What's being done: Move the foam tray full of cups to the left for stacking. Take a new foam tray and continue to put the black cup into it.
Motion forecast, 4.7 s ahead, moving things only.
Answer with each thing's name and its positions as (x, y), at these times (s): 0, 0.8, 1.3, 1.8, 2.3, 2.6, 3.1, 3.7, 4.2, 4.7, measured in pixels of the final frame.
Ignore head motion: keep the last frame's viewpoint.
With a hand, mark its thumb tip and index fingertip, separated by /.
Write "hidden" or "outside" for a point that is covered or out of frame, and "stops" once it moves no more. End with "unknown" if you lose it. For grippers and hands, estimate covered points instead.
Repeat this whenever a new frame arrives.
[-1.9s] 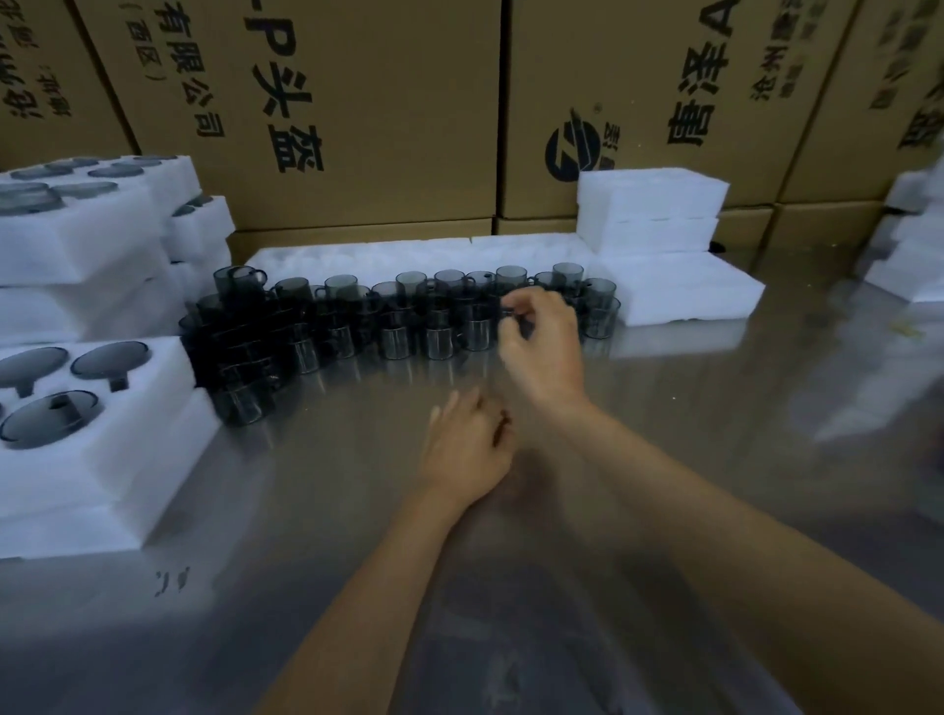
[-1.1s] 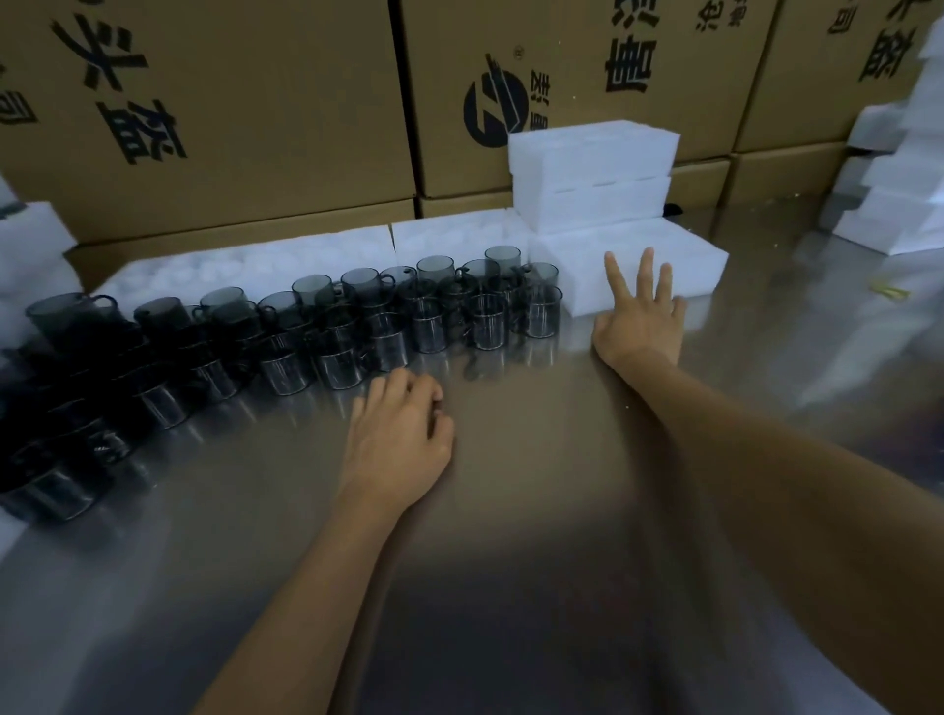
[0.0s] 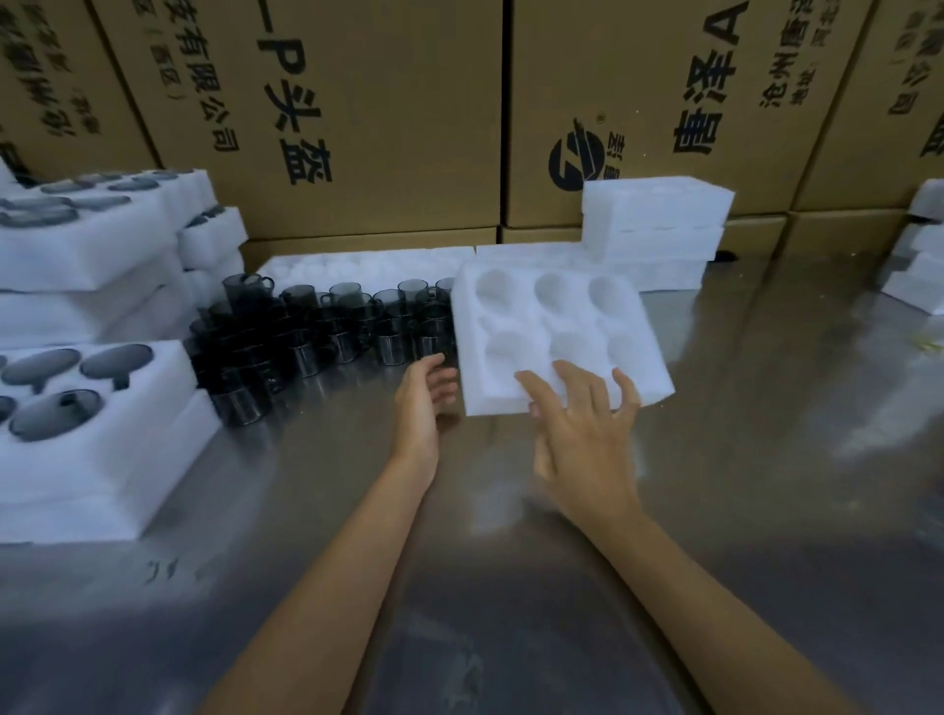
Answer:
white foam tray: (558, 336) (498, 446) (466, 464) (462, 471) stops
smoky black glass cup: (304, 358) (304, 358) (304, 358) (304, 358) (305, 354) (314, 360) (355, 321) (473, 384) (463, 380) (442, 370)
left hand: (433, 366)/(451, 363) (417, 407)/(410, 379) (365, 397)/(372, 384) (301, 395)/(281, 362) (317, 359)/(304, 341) (321, 368)/(322, 362) (367, 347)/(365, 337) (488, 416)/(469, 355) (499, 416)/(443, 352) (470, 407)/(444, 337)
right hand: (555, 428)/(529, 375) (597, 417)/(589, 388) (600, 411)/(577, 411) (571, 381)/(554, 389) (572, 379)/(554, 386) (578, 382)/(556, 387) (588, 363)/(568, 358) (483, 415)/(480, 349) (502, 394)/(501, 382) (493, 390)/(495, 389)

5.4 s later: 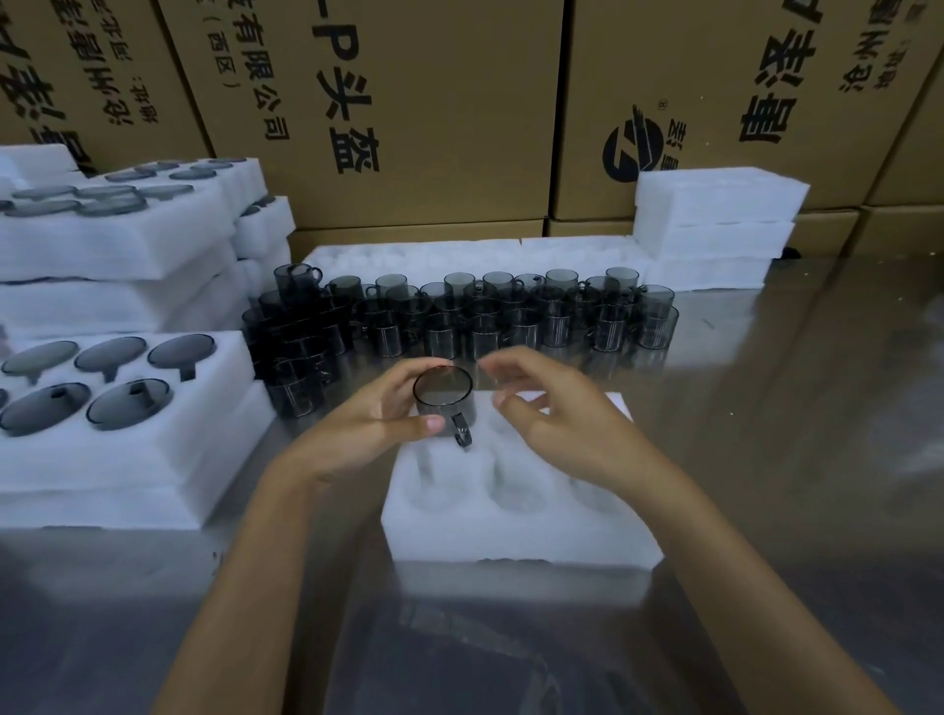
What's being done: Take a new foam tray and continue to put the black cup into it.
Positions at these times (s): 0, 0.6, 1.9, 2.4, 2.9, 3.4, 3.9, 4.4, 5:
smoky black glass cup: (298, 397) (298, 397) (540, 362) (497, 359) (521, 397) (518, 402) (517, 409) stops
left hand: (438, 430)/(451, 375) (442, 422)/(443, 379) (546, 392)/(525, 378) (517, 392)/(490, 323) (525, 427)/(510, 354) (515, 422)/(500, 347) (517, 413)/(503, 370) (524, 419)/(512, 389) (524, 414)/(509, 385)
right hand: (494, 389)/(473, 366) (462, 422)/(445, 381) (547, 333)/(504, 346) (517, 374)/(541, 367) (541, 380)/(540, 377) (536, 385)/(538, 385) (535, 401)/(540, 396) (534, 382)/(536, 375) (509, 330)/(512, 347)

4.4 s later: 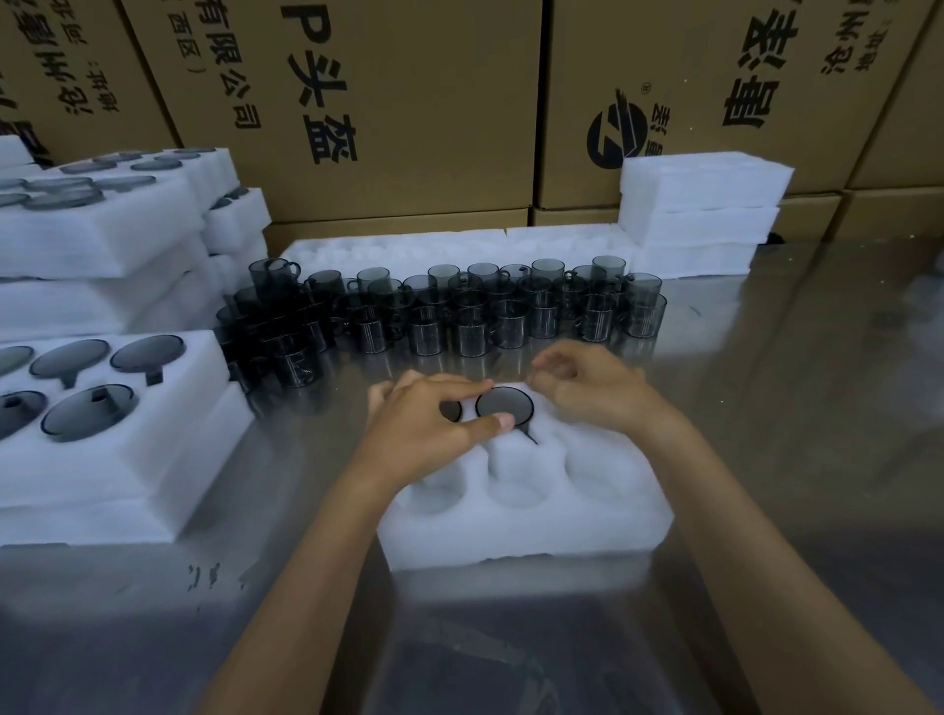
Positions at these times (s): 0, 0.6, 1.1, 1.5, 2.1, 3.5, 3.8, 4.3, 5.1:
smoky black glass cup: (510, 330) (504, 328) (504, 302) (500, 346) (585, 385) (575, 404) stops
smoky black glass cup: (472, 339) (472, 339) (472, 339) (472, 339) (472, 339) (472, 339) (471, 339) (510, 320) (525, 389)
left hand: (513, 415)/(500, 383) (513, 410)/(497, 379) (498, 385)/(496, 367) (484, 385)/(472, 298) (592, 407)/(569, 341) (462, 328)/(471, 311) (470, 352)/(478, 331) (524, 353)/(503, 308) (543, 436)/(531, 340)
right hand: (523, 375)/(524, 368) (496, 322)/(499, 340) (511, 332)/(511, 334) (523, 385)/(524, 385) (607, 405)/(622, 400) (597, 381)/(598, 360) (600, 384)/(599, 369) (615, 367)/(624, 333) (570, 373)/(566, 350)

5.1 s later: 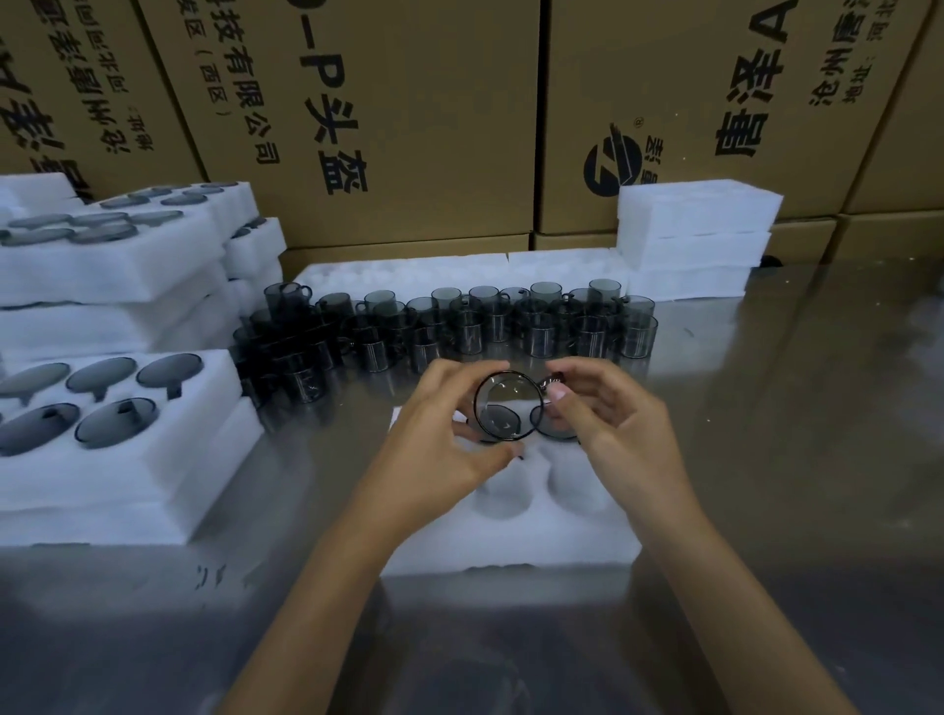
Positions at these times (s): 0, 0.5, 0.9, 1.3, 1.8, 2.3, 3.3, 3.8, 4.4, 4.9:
smoky black glass cup: (507, 405) (415, 439) (414, 482) (416, 491) (414, 493) (413, 493) (422, 494) stops
smoky black glass cup: (307, 383) (307, 383) (307, 383) (307, 383) (307, 383) (305, 386) (435, 375) (512, 425) (503, 476) (501, 481)
left hand: (524, 449)/(513, 361) (440, 482)/(435, 401) (401, 462)/(415, 428) (397, 477)/(398, 456) (334, 409)/(313, 387) (305, 406)/(305, 372) (480, 366)/(445, 344) (480, 384)/(488, 370) (490, 431)/(491, 437) (488, 441)/(486, 419)
right hand: (550, 391)/(545, 369) (435, 422)/(423, 402) (434, 439)/(421, 459) (422, 454)/(398, 449) (430, 461)/(422, 466) (432, 458)/(419, 460) (449, 428)/(470, 368) (492, 467)/(505, 409) (493, 505)/(495, 452) (508, 448)/(511, 415)

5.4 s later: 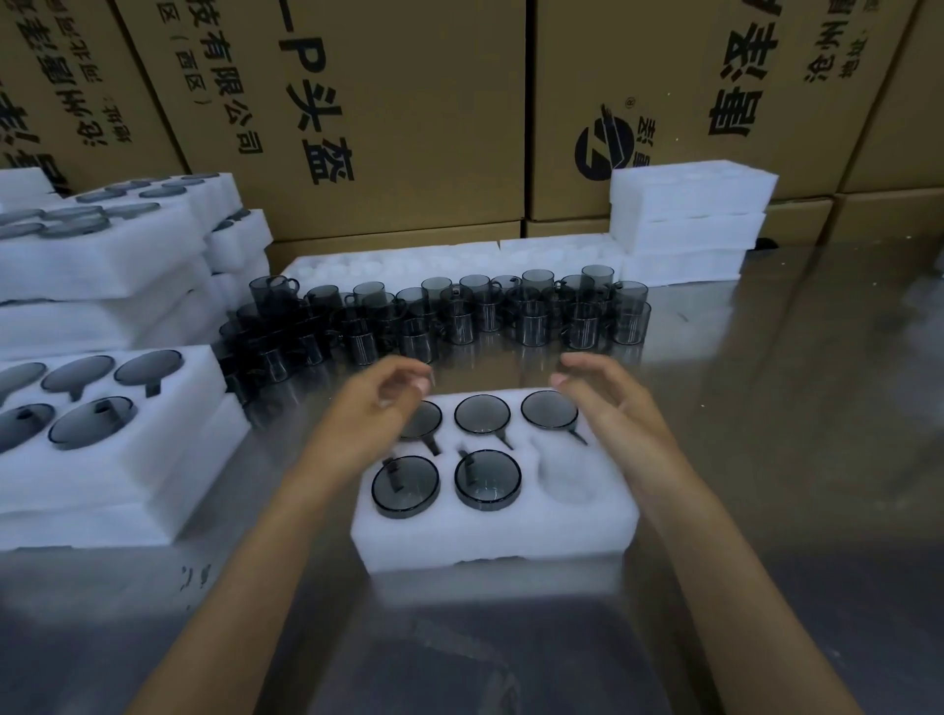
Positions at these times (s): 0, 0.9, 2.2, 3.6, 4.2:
smoky black glass cup: (416, 346) (432, 320) (572, 449) (572, 464) (567, 472)
left hand: (432, 383)/(440, 372) (426, 334)/(421, 332) (555, 474)/(550, 416) (558, 472)/(551, 435) (552, 482)/(541, 456)
right hand: (549, 377)/(556, 358) (600, 379)/(593, 371) (569, 494)/(568, 429) (585, 436)/(556, 415) (575, 453)/(573, 392)

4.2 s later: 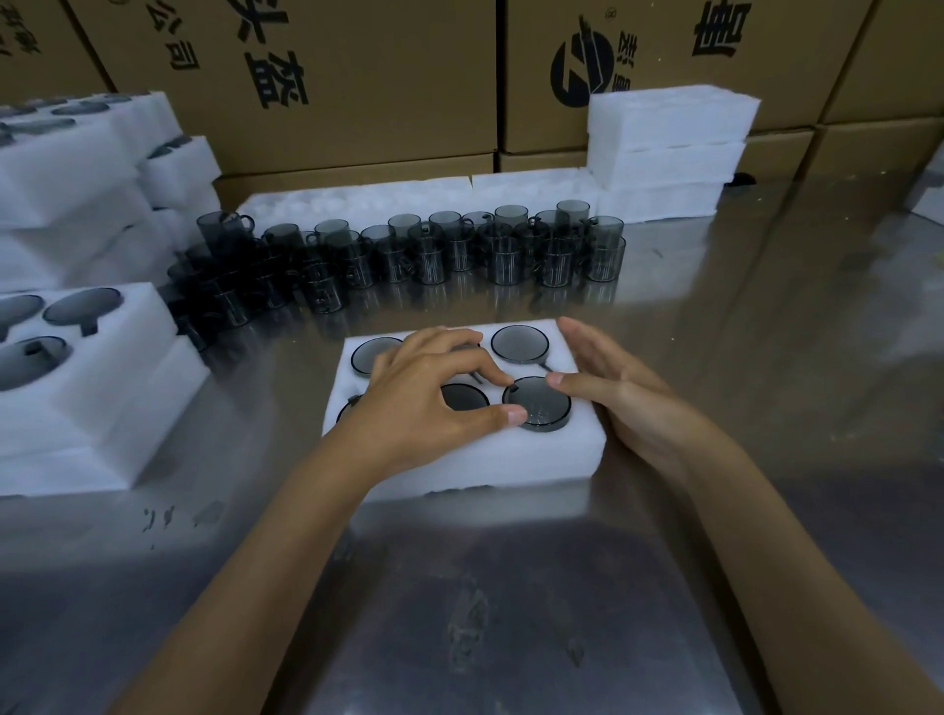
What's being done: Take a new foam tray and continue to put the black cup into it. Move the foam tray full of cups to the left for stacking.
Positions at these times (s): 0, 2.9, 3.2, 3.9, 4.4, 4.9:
white foam tray: (463, 407) outside outside hidden hidden hidden
smoky black glass cup: (535, 402) outside outside hidden hidden hidden
white foam tray: (671, 115) (671, 115) (671, 115) (668, 118) (665, 94) (599, 143)
left hand: (520, 412)/(510, 387) (388, 362)/(398, 368) (465, 352)/(472, 342) (534, 274)/(520, 298) (536, 277)/(519, 301) (484, 277)/(471, 298)
right hand: (544, 384)/(544, 326) (278, 247)/(283, 287) (454, 280)/(454, 289) (640, 154)/(648, 103) (640, 128)/(635, 99) (555, 197)/(531, 157)

